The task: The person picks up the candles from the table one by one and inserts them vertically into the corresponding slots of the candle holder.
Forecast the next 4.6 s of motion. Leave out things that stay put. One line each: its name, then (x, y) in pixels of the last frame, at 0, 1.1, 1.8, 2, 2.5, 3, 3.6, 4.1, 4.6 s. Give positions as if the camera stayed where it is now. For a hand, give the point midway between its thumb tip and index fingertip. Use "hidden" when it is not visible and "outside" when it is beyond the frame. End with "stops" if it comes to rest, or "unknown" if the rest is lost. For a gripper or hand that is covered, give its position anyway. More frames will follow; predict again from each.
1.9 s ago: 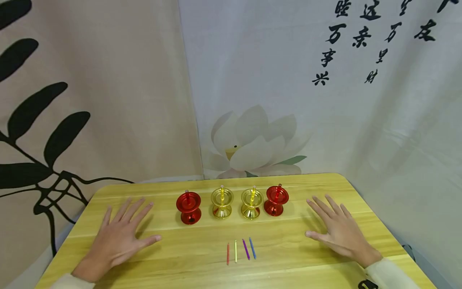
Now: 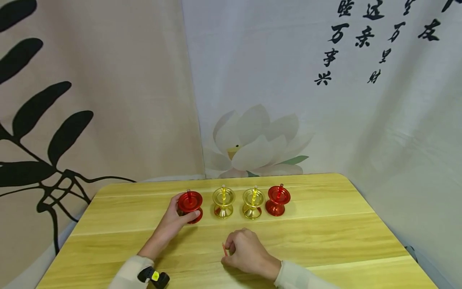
red candle: (226, 252) (221, 255) (214, 239) (211, 232) (202, 214) (195, 204) (191, 189) stops
right hand: (220, 256) (219, 260) (212, 243) (209, 237) (200, 222) (192, 209) (187, 190) (185, 185) (184, 185)

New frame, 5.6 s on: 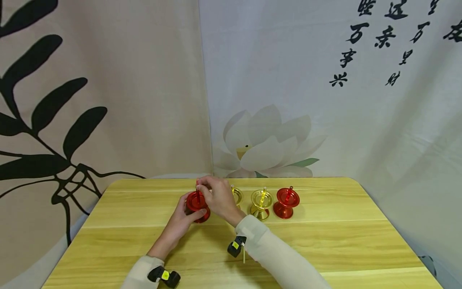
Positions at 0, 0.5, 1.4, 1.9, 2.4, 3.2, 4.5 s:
left hand: (195, 200) (196, 201) (191, 209) (205, 221) (222, 204) (230, 193) (230, 196)
right hand: (193, 185) (197, 188) (229, 213) (240, 237) (240, 248) (238, 255) (242, 257)

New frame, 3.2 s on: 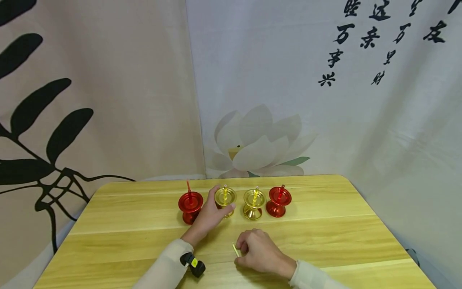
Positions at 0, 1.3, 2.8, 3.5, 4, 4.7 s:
yellow candle: (237, 252) (234, 255) (226, 189) (225, 179) stops
right hand: (232, 255) (236, 258) (223, 194) (220, 182) stops

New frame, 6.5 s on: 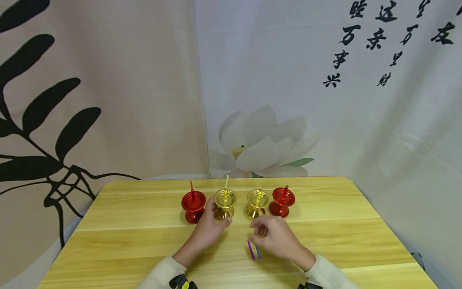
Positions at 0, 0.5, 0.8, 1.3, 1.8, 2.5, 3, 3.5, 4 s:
purple candle: (251, 250) (250, 248) (249, 249) (247, 251) (244, 256) (248, 254) (255, 244) (259, 229) (258, 215)
left hand: (219, 205) (228, 223) (242, 220) (249, 203) (251, 199) (253, 197) (253, 197) (252, 196) (249, 196)
right hand: (246, 233) (246, 250) (245, 252) (244, 255) (246, 256) (249, 258) (255, 250) (258, 234) (256, 221)

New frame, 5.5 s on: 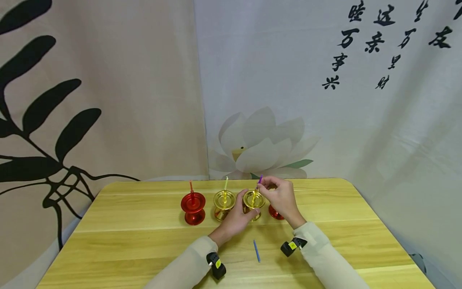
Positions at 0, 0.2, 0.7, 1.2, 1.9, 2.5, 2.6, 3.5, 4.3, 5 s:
blue candle: (257, 250) (257, 250) (257, 250) (257, 250) (257, 250) (257, 250) (256, 248) (258, 251) (273, 252) (302, 220)
left hand: (249, 197) (249, 197) (249, 196) (248, 197) (246, 199) (245, 207) (245, 210) (271, 210) (274, 202) (277, 195)
right hand: (254, 185) (253, 185) (253, 186) (252, 187) (259, 196) (251, 247) (250, 249) (256, 252) (274, 255) (300, 226)

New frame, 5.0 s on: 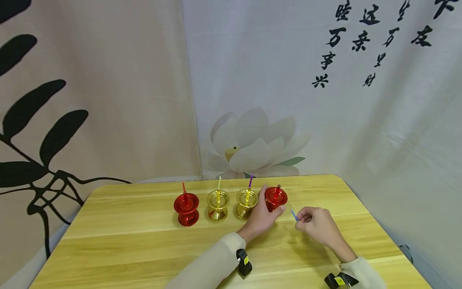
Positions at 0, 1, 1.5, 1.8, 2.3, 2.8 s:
blue candle: (295, 217) (286, 185) (283, 179) stops
right hand: (294, 223) (281, 188) (278, 181) (277, 182) stops

